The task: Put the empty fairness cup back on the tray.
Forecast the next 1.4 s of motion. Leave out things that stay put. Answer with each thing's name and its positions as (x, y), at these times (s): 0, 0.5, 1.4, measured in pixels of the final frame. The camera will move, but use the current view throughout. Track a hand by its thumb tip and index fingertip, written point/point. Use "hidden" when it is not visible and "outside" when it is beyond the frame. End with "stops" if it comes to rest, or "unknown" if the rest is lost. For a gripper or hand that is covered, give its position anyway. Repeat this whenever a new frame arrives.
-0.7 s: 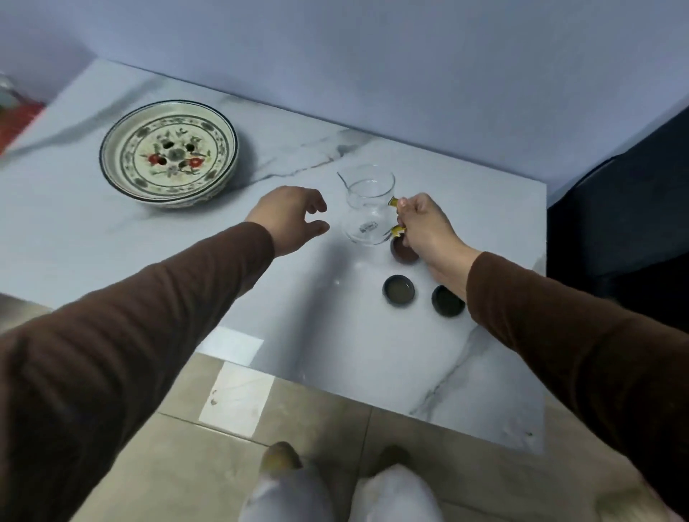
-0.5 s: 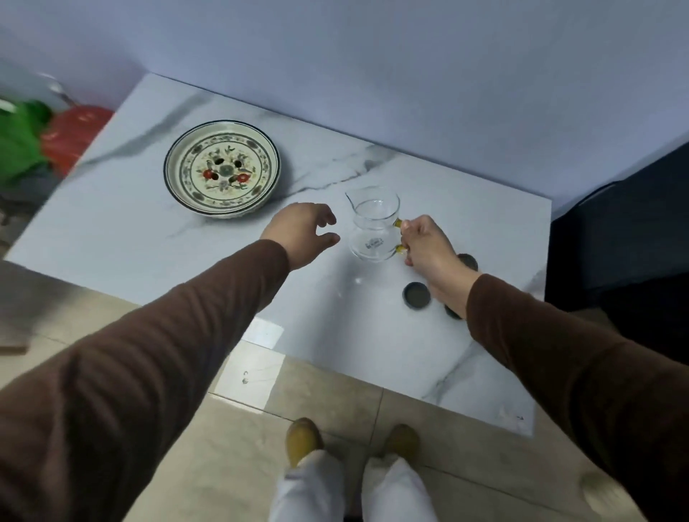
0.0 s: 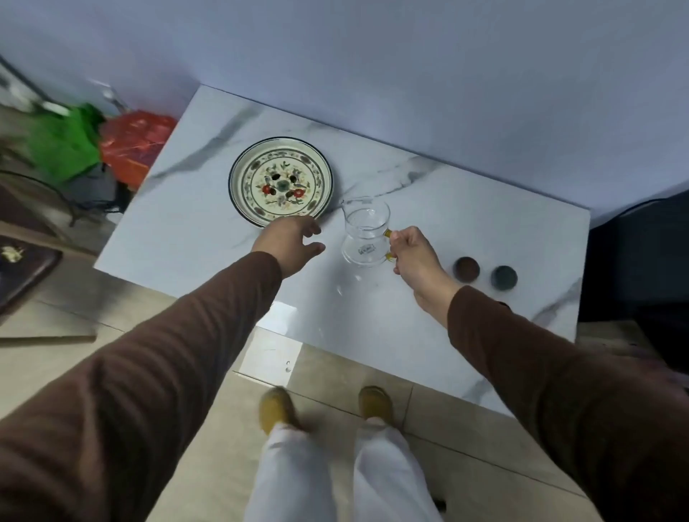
clear glass fairness cup with yellow handle: (366, 231) (277, 201) (277, 170)
left hand: (322, 246)/(316, 233) (242, 208)/(243, 198) (249, 186)/(253, 179)
right hand: (395, 230)/(394, 243) (304, 205)/(299, 216) (299, 179)/(294, 182)

